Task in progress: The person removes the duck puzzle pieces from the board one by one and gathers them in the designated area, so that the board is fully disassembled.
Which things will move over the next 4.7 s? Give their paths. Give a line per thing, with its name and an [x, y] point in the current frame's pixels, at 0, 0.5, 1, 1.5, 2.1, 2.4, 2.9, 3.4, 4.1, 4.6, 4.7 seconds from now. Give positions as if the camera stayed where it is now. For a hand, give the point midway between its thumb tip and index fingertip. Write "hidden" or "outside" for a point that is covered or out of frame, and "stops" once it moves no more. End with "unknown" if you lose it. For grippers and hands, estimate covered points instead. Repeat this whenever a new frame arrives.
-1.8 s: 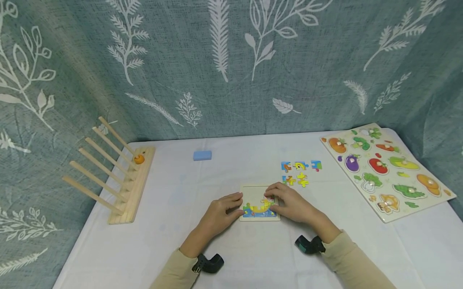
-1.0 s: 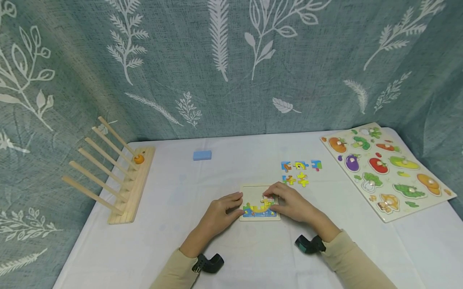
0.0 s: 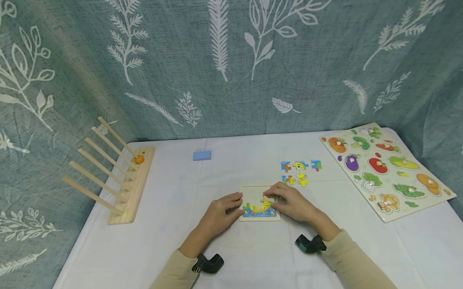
duck puzzle edge piece, yellow, green and pink: [269, 201] [270, 197] [291, 183] [317, 179] stops
right hand: [256, 198] [259, 194] [281, 181] [305, 175] [307, 178] [305, 174] [287, 178] [253, 193] [237, 206] stops

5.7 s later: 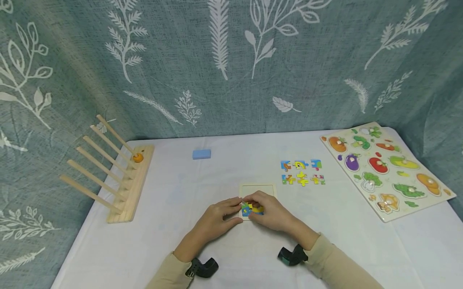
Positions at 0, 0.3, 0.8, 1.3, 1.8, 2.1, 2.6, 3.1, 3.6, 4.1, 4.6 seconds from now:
duck puzzle corner piece, blue with green leaves: [247, 210] [247, 209] [246, 209] [246, 209] [247, 209] [246, 208] [247, 206] [282, 193] [288, 195] stops
right hand: [237, 206] [237, 203] [236, 204] [236, 203] [236, 203] [237, 204] [238, 201] [271, 189] [278, 191] stops

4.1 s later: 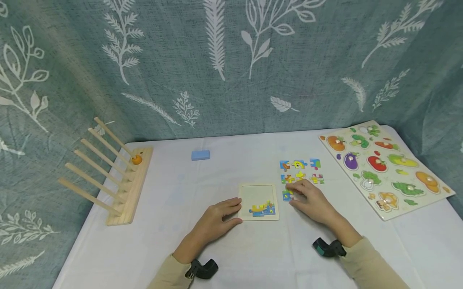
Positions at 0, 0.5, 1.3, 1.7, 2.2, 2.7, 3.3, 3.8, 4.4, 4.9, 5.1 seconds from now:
duck puzzle edge piece, yellow belly and blue water: [258, 211] [258, 211] [258, 211] [257, 210] [258, 210] [257, 210] [257, 208] [277, 193] [303, 195] stops
right hand: [277, 191] [275, 189] [254, 203] [247, 207] [246, 209] [246, 209] [247, 206] [267, 191] [292, 192] stops

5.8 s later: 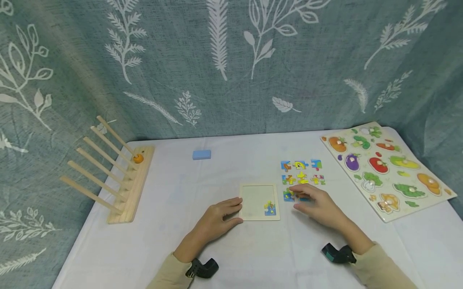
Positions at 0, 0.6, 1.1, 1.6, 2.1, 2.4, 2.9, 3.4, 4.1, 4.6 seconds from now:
right hand: [280, 195] [257, 205] stops

